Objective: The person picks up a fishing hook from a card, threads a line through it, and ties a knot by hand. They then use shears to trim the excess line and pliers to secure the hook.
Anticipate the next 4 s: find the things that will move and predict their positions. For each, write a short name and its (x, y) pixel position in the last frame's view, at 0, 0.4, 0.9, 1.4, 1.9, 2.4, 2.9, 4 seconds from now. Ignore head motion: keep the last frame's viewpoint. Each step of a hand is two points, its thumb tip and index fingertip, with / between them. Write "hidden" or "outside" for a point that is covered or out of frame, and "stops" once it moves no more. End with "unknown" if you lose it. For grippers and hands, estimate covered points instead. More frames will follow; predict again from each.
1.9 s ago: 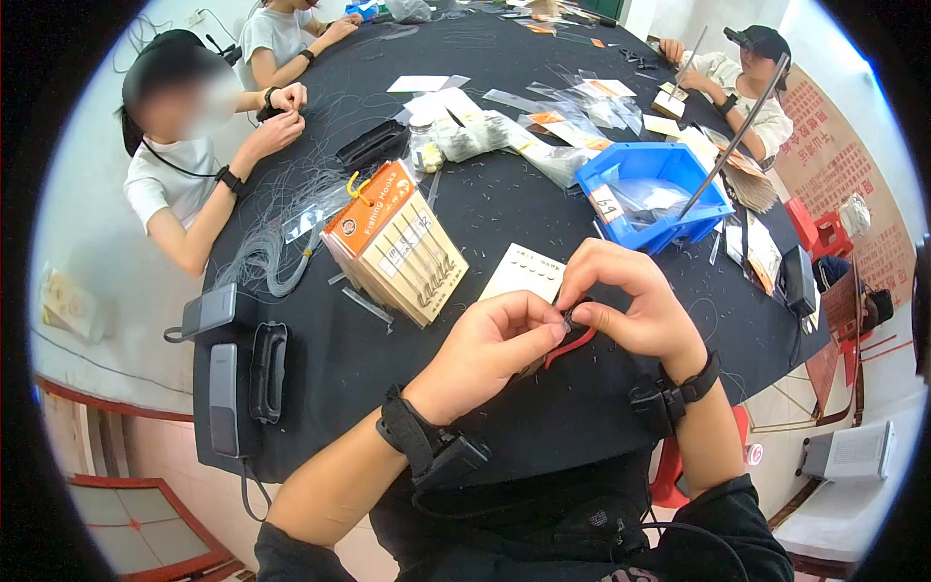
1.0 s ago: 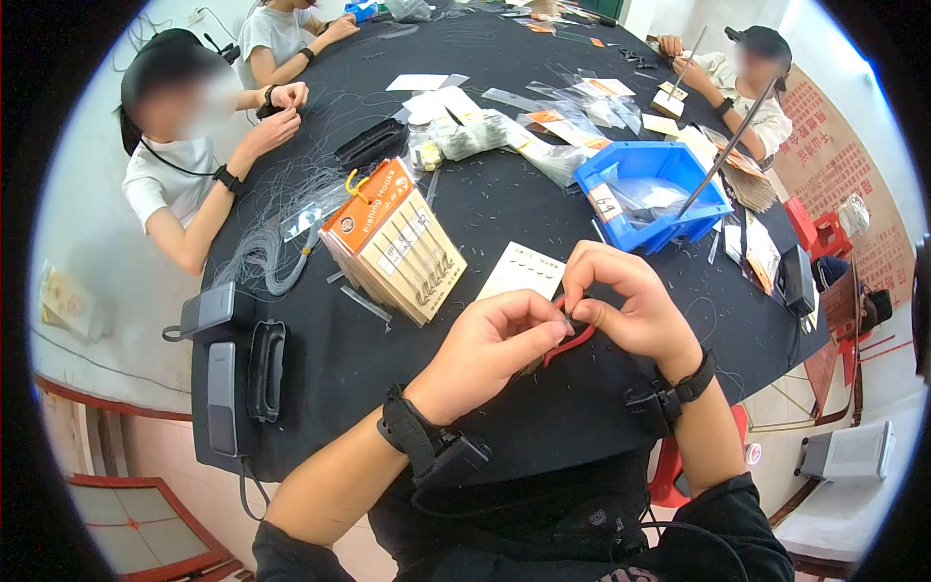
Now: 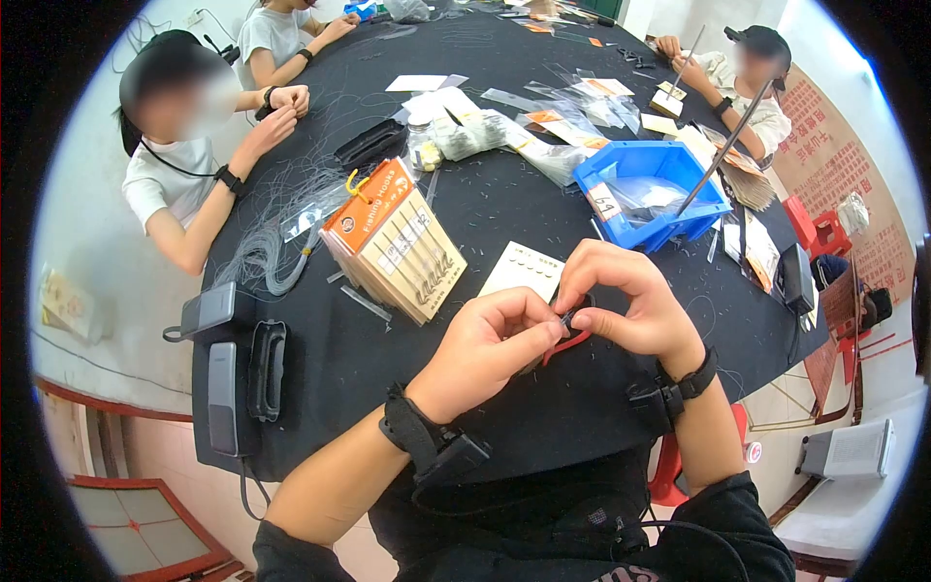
small fishing hook with line: (564, 320) (559, 318) (547, 301) (551, 300) (551, 298) (550, 292) (543, 286) (542, 290)
black scissors: (575, 313) (575, 313) (575, 313) (575, 313) (575, 313) (571, 332) (652, 320) (624, 226)
left hand: (557, 329)/(555, 335) (555, 327)/(551, 335) (540, 304)/(540, 308) (541, 306)/(542, 307) (542, 306)/(543, 308) (542, 302)/(542, 304) (536, 295)/(541, 299) (531, 298)/(530, 308)
right hand: (570, 324)/(574, 309) (568, 322)/(572, 311) (588, 313)/(585, 295) (587, 360)/(569, 314) (600, 332)/(582, 299) (599, 337)/(602, 313) (658, 334)/(659, 313) (586, 237)/(588, 221)

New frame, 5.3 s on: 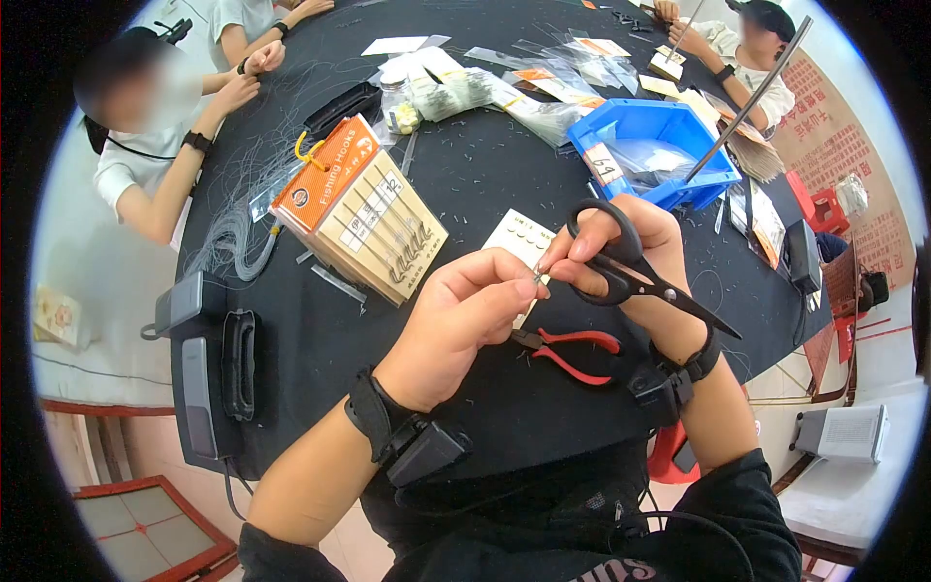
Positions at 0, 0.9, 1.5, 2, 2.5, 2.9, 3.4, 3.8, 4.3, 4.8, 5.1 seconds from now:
small fishing hook with line: (540, 279) (545, 279) (548, 283) (530, 260) (505, 239) (496, 236) (519, 254) (524, 258) (524, 254) (508, 243) (507, 245)
black scissors: (637, 279) (643, 282) (648, 272) (632, 166) (604, 200) (566, 216) (544, 248) (533, 270) stops
red-handled pliers: (559, 346) (559, 346) (559, 346) (559, 346) (559, 346) (559, 346) (559, 346) (559, 346) (556, 356) (631, 185) (582, 212)
left hand: (527, 282)/(526, 296) (531, 280)/(532, 295) (537, 287)/(533, 297) (520, 269)/(520, 277) (495, 247)/(494, 256) (488, 247)/(487, 255) (510, 268)/(509, 271) (517, 271)/(515, 277) (514, 268)/(513, 273) (500, 252)/(501, 261) (498, 254)/(499, 264)
right hand: (555, 280)/(568, 254) (559, 275)/(575, 257) (565, 280)/(577, 256) (611, 191)/(579, 192) (583, 246)/(607, 230) (577, 254)/(595, 227) (564, 276)/(583, 237) (587, 287)/(601, 258) (563, 397)/(584, 365) (650, 164)/(633, 189) (575, 242)/(593, 242)

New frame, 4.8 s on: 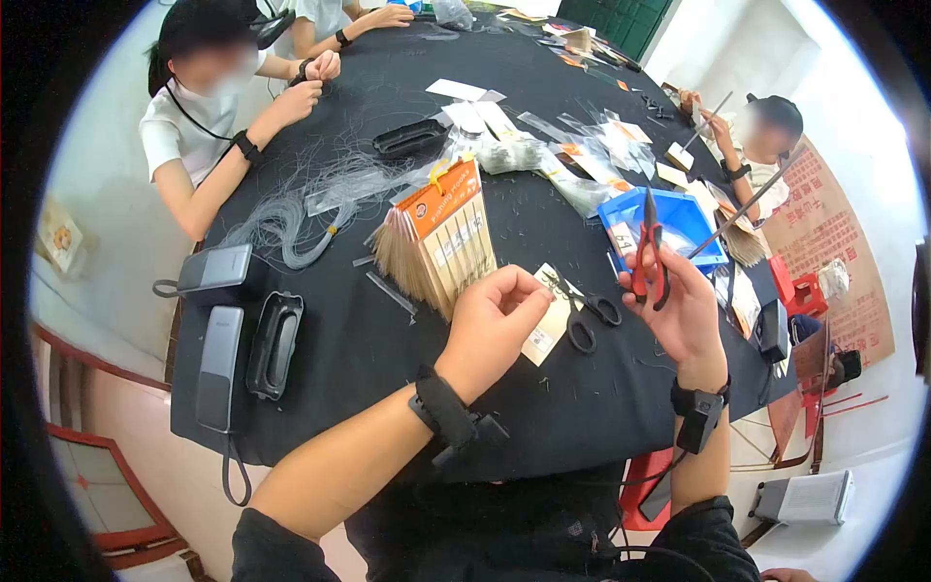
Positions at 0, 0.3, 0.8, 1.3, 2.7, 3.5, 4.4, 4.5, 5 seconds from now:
red-handled pliers: (650, 259) (612, 275) (596, 300) (600, 297) (596, 305) (600, 318) (601, 318) (601, 319) (619, 292)
right hand: (667, 246)/(652, 262) (606, 295)/(617, 297) (608, 330)/(621, 319) (611, 331)/(623, 320) (607, 331)/(617, 324) (624, 311)/(626, 343) (620, 299)/(635, 340) (620, 298)/(636, 338) (649, 302)/(637, 331)

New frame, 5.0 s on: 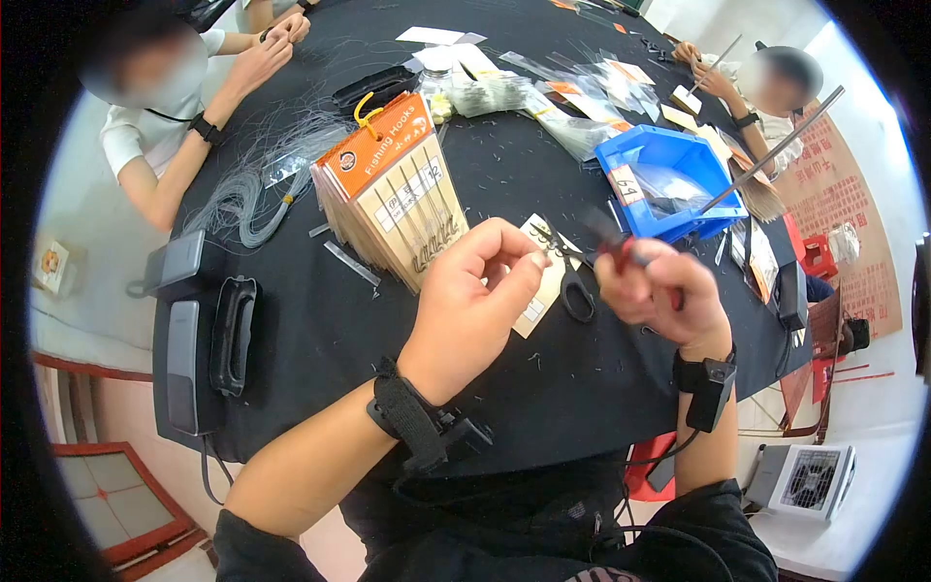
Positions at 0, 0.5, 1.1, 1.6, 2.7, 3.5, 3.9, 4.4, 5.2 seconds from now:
small fishing hook with line: (548, 253) (590, 298) (588, 298) (578, 283) (546, 250) (546, 252) (546, 255) (545, 255) (554, 258)
red-handled pliers: (623, 250) (615, 249) (614, 258) (624, 233) (593, 268) (594, 270) (594, 270) (594, 269) (605, 293)
left hand: (534, 259)/(534, 267) (574, 307)/(579, 312) (579, 301)/(577, 311) (563, 294)/(562, 295) (535, 259)/(531, 265) (536, 264)/(530, 264) (540, 264)/(534, 266) (537, 265)/(532, 267) (547, 267)/(543, 267)
right hand: (661, 265)/(645, 300) (600, 303)/(590, 269) (596, 304)/(596, 282) (604, 278)/(603, 258) (597, 315)/(610, 301) (595, 316)/(611, 302) (595, 315)/(611, 301) (596, 309)/(602, 300) (632, 272)/(647, 326)

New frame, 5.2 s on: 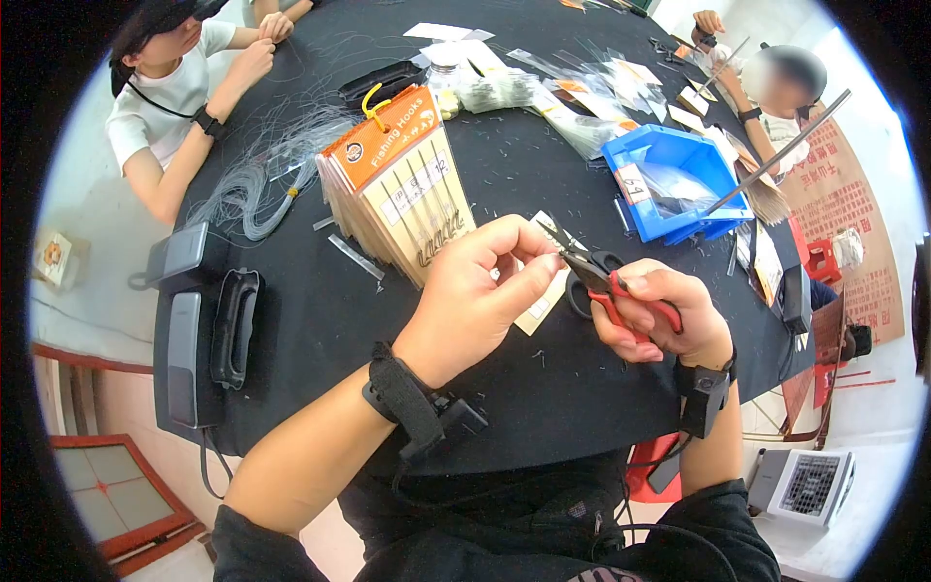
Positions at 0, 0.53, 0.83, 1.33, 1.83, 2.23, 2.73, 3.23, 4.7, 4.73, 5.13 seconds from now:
small fishing hook with line: (560, 255) (558, 252) (556, 251) (555, 251) (554, 247) (544, 241) (591, 292) (593, 294) (596, 303) (596, 302) (584, 303)
red-handled pliers: (611, 291) (611, 286) (609, 285) (609, 286) (607, 282) (662, 228) (621, 248) (628, 257) (633, 253) (637, 255) (617, 266)
left hand: (553, 264)/(549, 263) (550, 260)/(549, 260) (549, 261)/(546, 259) (548, 259)/(546, 261) (550, 255)/(548, 255) (537, 249)/(536, 255) (583, 297)/(579, 304) (584, 293)/(580, 307) (590, 309)/(584, 326) (589, 308)/(584, 325) (575, 315)/(572, 322)
right hand: (638, 270)/(652, 325) (630, 258)/(664, 310) (626, 260)/(664, 308) (622, 261)/(662, 310) (630, 258)/(654, 315) (685, 241)/(663, 275) (597, 307)/(593, 267) (601, 303)/(605, 280) (605, 312)/(600, 277) (607, 312)/(601, 276) (594, 313)/(602, 288)

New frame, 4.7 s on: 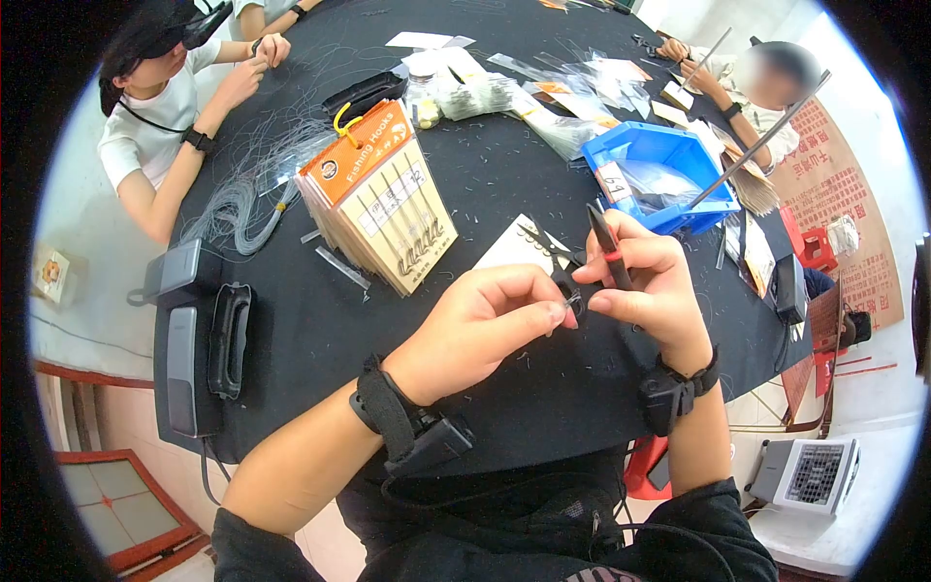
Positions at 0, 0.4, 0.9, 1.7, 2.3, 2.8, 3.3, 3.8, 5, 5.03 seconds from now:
small fishing hook with line: (572, 303) (563, 303) (555, 303) (552, 282) (542, 266) (539, 264) (542, 265) (566, 287) (571, 298) (571, 298)
black scissors: (557, 258) (557, 258) (557, 258) (557, 258) (557, 258) (560, 268) (613, 279) (646, 339) (606, 365) (606, 365)
red-handled pliers: (612, 253) (593, 265) (580, 282) (636, 278) (643, 284) (639, 287) (634, 291) (626, 297) stops
left hand: (565, 309)/(562, 325) (554, 316)/(552, 323) (547, 313)/(557, 309) (542, 291)/(543, 299) (534, 277)/(538, 284) (528, 273)/(533, 282) (528, 275)/(533, 282) (546, 304)/(547, 308) (555, 315)/(551, 307) (555, 315)/(551, 308)
right hand: (585, 311)/(578, 276) (574, 313)/(581, 288) (572, 309)/(583, 291) (629, 306)/(644, 300) (638, 303)/(657, 301) (580, 304)/(604, 275) (613, 309)/(628, 297) (657, 378)/(630, 323) (602, 388)/(634, 370) (603, 388)/(634, 370)

